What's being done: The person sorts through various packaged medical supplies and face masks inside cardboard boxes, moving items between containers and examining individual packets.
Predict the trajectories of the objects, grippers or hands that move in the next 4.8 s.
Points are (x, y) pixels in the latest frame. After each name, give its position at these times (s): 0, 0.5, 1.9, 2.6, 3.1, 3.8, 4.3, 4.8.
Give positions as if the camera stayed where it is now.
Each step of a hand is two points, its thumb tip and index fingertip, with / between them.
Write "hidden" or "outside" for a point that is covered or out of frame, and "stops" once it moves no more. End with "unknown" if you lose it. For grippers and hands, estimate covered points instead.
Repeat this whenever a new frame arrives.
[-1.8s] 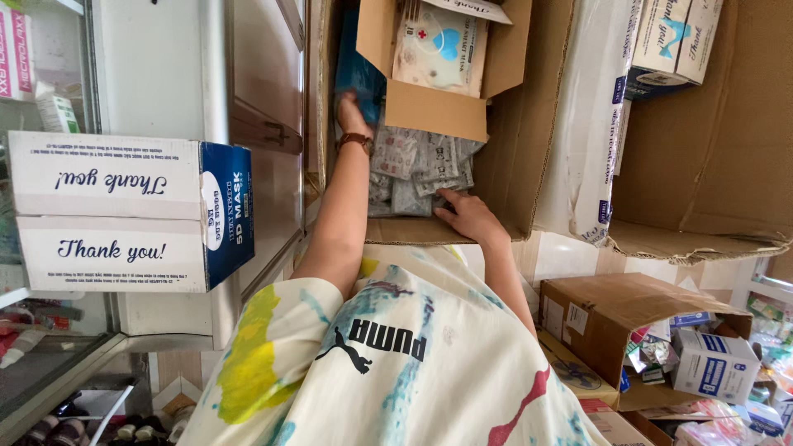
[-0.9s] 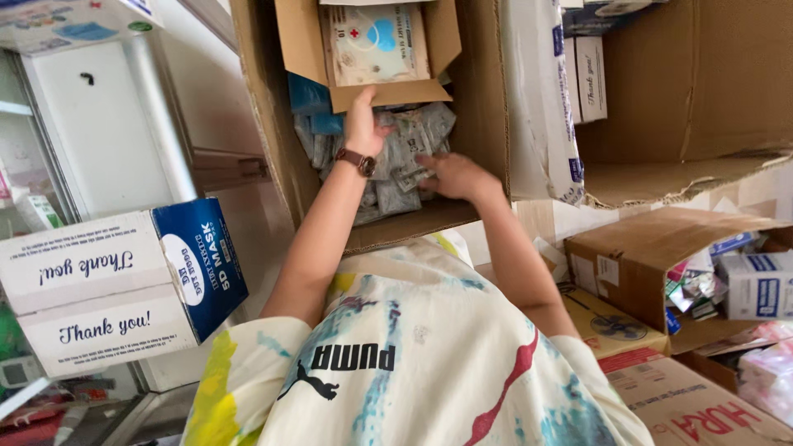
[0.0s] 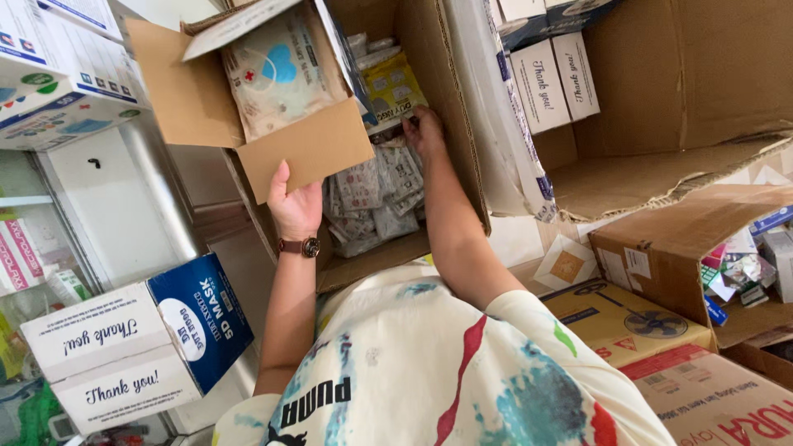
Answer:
white "Thank you" mask box: (275, 84) (288, 107) (324, 103) (337, 153) stops
yellow Duy Ngoc mask packet: (392, 89) (389, 100) (414, 84) (467, 142) (472, 171) (413, 175) (416, 180) (488, 255)
left hand: (280, 167)/(287, 148) (291, 166)/(298, 151) (330, 166)/(339, 154) (389, 190)/(409, 199) (404, 214)/(414, 186) (357, 206)/(371, 192) (352, 216)/(356, 197) (430, 313)/(444, 308)
right hand: (412, 103)/(409, 99) (409, 109)/(407, 110) (419, 98)/(425, 100) (514, 174)/(510, 179) (551, 203)/(542, 204) (487, 205)/(464, 181) (479, 206)/(462, 184) (490, 198)/(485, 199)

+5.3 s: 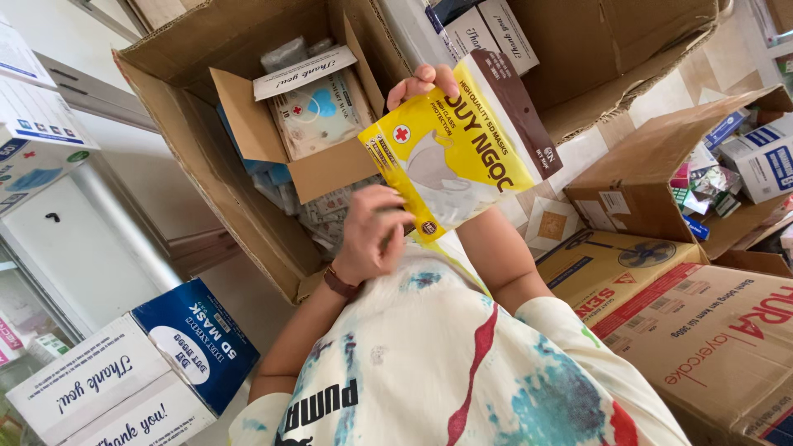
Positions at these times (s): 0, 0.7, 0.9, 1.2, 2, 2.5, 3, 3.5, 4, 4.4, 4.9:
white "Thank you" mask box: (315, 114) (315, 114) (315, 114) (315, 114) (315, 114) (315, 114) (315, 114) (315, 114) (315, 114) (290, 90) (301, 96)
yellow Duy Ngoc mask packet: (461, 146) (341, 140) (299, 166) (320, 166) (267, 149) (287, 112) (281, 95) (284, 96) (284, 83) (268, 99) (268, 99)
left hand: (397, 222)/(402, 211) (348, 180)/(355, 178) (315, 180)/(325, 184) (302, 152)/(294, 166) (297, 66)/(289, 55) (288, 87)/(278, 91) (264, 85)/(254, 77) (282, 85)/(278, 93) (335, 102)/(314, 78) (301, 64)/(285, 26) (265, 70)/(252, 43)
right hand: (460, 92)/(454, 96) (428, 111)/(388, 97) (406, 149)/(377, 140) (394, 155)/(383, 149) (336, 103)/(333, 103) (338, 60)/(343, 51) (341, 86)/(340, 57) (333, 111)/(326, 77) (328, 115)/(319, 82) (362, 65)/(352, 43) (342, 101)/(339, 70)

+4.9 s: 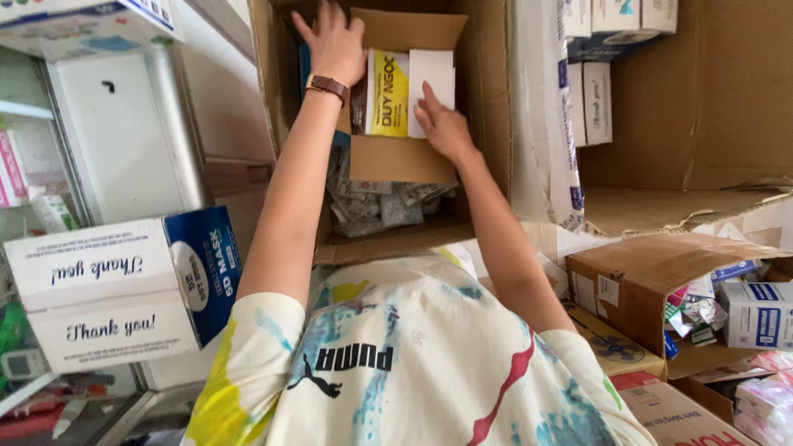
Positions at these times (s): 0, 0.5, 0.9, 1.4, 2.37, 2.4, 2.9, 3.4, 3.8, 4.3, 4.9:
white "Thank you" mask box: (400, 97) (400, 103) (404, 116) (402, 99) (410, 90) (412, 89) outside outside (696, 122) (680, 126) (669, 100)
left hand: (356, 46)/(356, 17) (402, 103)/(379, 60) (410, 184)/(409, 122) (389, 148)/(390, 89) (371, 89)/(341, 63) (369, 85)/(340, 59) (547, 79)/(516, 12) (764, 66)/(761, 37) (644, 70)/(652, 46) (652, 69)/(649, 49) (671, 39)/(675, 29)
right hand: (418, 108)/(428, 78) (434, 74)/(442, 13) (420, 120)/(416, 89) (431, 85)/(435, 71) (449, 95)/(459, 73) (451, 96)/(463, 74) (631, 165)/(690, 109) outside (687, 168)/(661, 158) (639, 195)/(635, 192) (568, 205)/(550, 176)

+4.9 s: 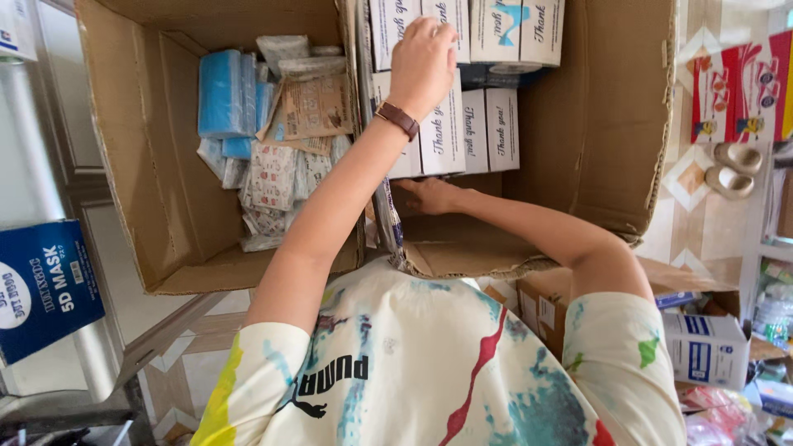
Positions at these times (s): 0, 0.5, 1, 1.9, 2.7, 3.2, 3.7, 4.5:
blue and white 5D mask box: (40, 287) (40, 287) (40, 287) (80, 203) (231, 68) (299, 106) (313, 107) (306, 87)
left hand: (448, 45)/(449, 34) (457, 170)/(474, 136) outside (18, 302)/outside (84, 246)/outside (190, 208)/(69, 158) (69, 209)/(73, 166) (158, 262)/(141, 234)
right hand: (410, 213)/(397, 182) (406, 222)/(417, 206) (282, 203)/(261, 164) outside (232, 187)/(226, 172) (283, 225)/(283, 199) (359, 191)/(342, 175) (365, 187)/(348, 165)

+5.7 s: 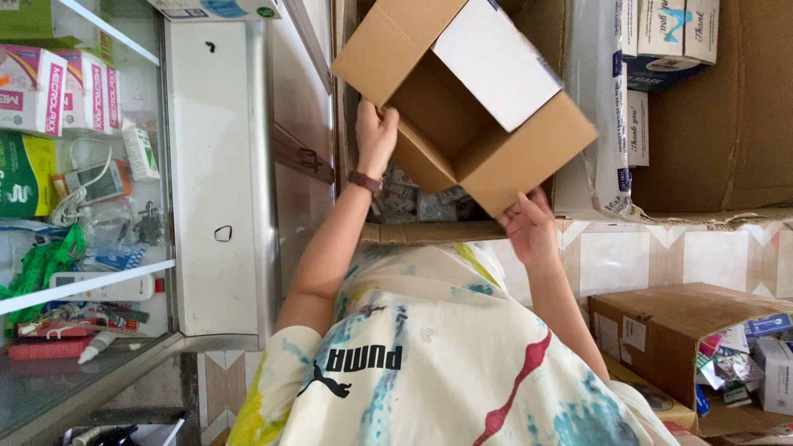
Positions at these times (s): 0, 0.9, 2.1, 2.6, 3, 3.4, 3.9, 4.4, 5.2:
blue and white 5D mask box: (461, 99) (466, 119) (523, 68) (530, 49) (515, 20) (339, 54) (227, 81) (209, 85) (174, 80)
left hand: (389, 110)/(381, 91) (383, 94)/(384, 83) (421, 127)/(417, 112) (451, 142)/(445, 129) (412, 93)/(418, 89) (285, 166)/(278, 142) (234, 193)/(237, 179) (140, 167)/(111, 152) (72, 178)/(51, 171)
right hand: (527, 193)/(530, 172) (595, 118)/(577, 107) (669, 44)/(638, 29) (676, 37)/(638, 30) (640, 38)/(603, 26) (490, 37)/(454, 32) (340, 36)/(308, 45) (336, 74)/(307, 84) (312, 88)/(282, 91)

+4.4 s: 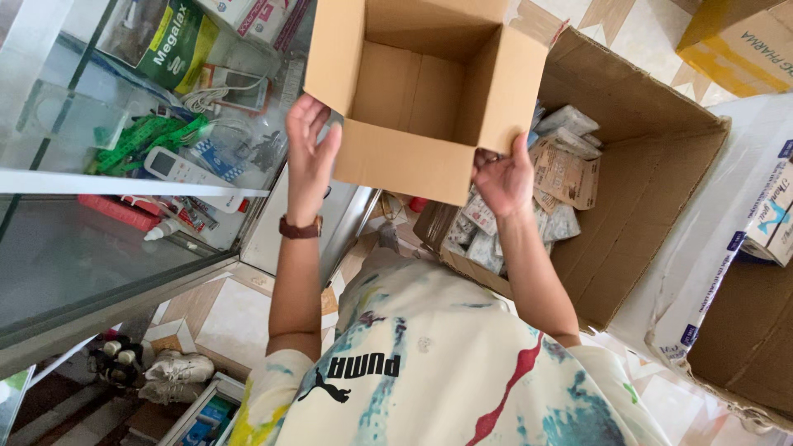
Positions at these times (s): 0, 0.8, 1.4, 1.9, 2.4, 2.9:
blue and white 5D mask box: (419, 81) (395, 61) stops
white mask packet with red pattern: (481, 213) (481, 213) (481, 213) (481, 213) (486, 177) (505, 182)
left hand: (334, 128)/(311, 97) (285, 114)/(274, 100) (541, 199)/(552, 193) (523, 188)/(529, 182) (514, 186)/(521, 182) (525, 188)/(515, 148)
right hand: (527, 131)/(496, 124) (512, 139)/(477, 121) (613, 189)/(602, 186) (540, 203)/(537, 207) (509, 177)/(509, 187) (564, 181)/(557, 175)

